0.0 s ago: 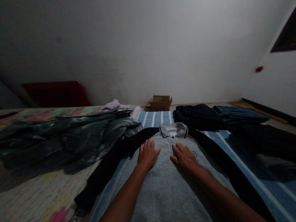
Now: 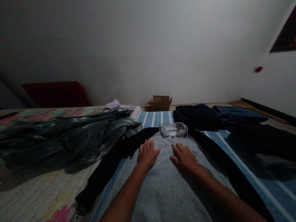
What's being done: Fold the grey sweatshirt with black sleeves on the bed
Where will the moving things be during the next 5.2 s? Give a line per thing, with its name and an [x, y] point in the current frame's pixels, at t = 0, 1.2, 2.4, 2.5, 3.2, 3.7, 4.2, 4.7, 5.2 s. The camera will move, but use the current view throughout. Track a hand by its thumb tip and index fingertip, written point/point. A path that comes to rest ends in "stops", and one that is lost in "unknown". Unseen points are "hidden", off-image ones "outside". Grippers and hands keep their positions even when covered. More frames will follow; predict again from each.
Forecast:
right hand: [172, 157]/[173, 148] [180, 215]/[180, 183] outside outside outside outside outside outside outside/[256, 205]

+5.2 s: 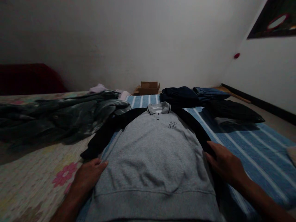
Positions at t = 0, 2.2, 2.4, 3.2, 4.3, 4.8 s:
left hand: [106, 161]/[105, 168] [111, 165]/[107, 170] unknown
right hand: [206, 154]/[205, 145] [199, 164]/[198, 162] [199, 165]/[200, 163] [194, 196]/[196, 200] [177, 219]/outside outside

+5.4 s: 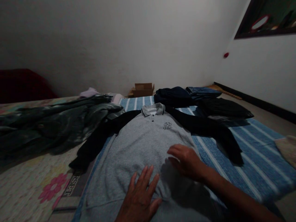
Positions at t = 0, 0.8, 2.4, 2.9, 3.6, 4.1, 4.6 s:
left hand: [154, 198]/[159, 177] [155, 201]/[157, 181] [140, 138]/[142, 135] [144, 135]/[143, 130] [150, 141]/[145, 134] [158, 146]/[153, 136] [166, 151]/[161, 139]
right hand: [171, 159]/[169, 159] [169, 138]/[174, 128] [133, 221]/[130, 212] unknown

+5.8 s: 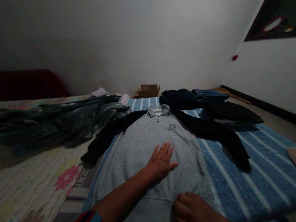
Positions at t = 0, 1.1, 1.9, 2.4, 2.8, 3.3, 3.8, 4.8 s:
left hand: [177, 163]/[174, 148] [178, 162]/[176, 147] [183, 164]/[184, 152] [184, 166]/[183, 152] [184, 166]/[183, 151] [184, 167]/[183, 152] [185, 169]/[184, 153] [106, 174]/[102, 174]
right hand: [170, 221]/[177, 220] [184, 175]/[183, 159] [204, 192]/[201, 197] [202, 190]/[197, 192] [204, 191]/[199, 191] [208, 188]/[200, 190] unknown

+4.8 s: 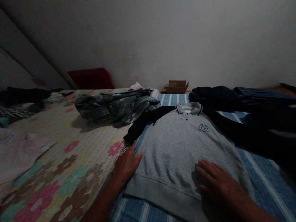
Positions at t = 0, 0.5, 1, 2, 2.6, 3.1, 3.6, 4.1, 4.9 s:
grey sweatshirt with black sleeves: [183, 149] [184, 147] [183, 146] [179, 142] [179, 143] [181, 141] [180, 142] [181, 146] [181, 147]
left hand: [140, 152]/[137, 151] [140, 150]/[138, 155] [137, 149]/[136, 151] [217, 137]/[211, 128] [220, 138]/[212, 128] [216, 129]/[209, 121] [211, 128]/[204, 121] [199, 136]/[194, 128] [205, 151]/[204, 142]
right hand: [202, 186]/[195, 172] [196, 189]/[189, 168] [196, 187]/[190, 166] [223, 121]/[227, 120] [229, 118]/[230, 119] [221, 120]/[219, 119] [216, 129]/[211, 127] [231, 147]/[225, 145] [236, 157]/[236, 156]

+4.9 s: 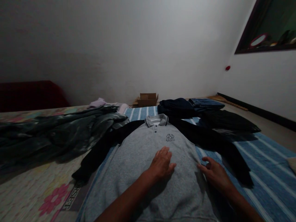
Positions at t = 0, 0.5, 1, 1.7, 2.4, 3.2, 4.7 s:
grey sweatshirt with black sleeves: [153, 168] [153, 165] [153, 162] [153, 164] [146, 167] [130, 170] [138, 157]
left hand: [175, 165]/[173, 155] [198, 148]/[193, 141] [196, 144]/[194, 135] [193, 137]/[193, 135] [161, 127]/[167, 123] [134, 134]/[142, 130] [146, 136]/[142, 132]
right hand: [199, 163]/[200, 160] [196, 176]/[197, 165] [196, 179]/[197, 166] unknown

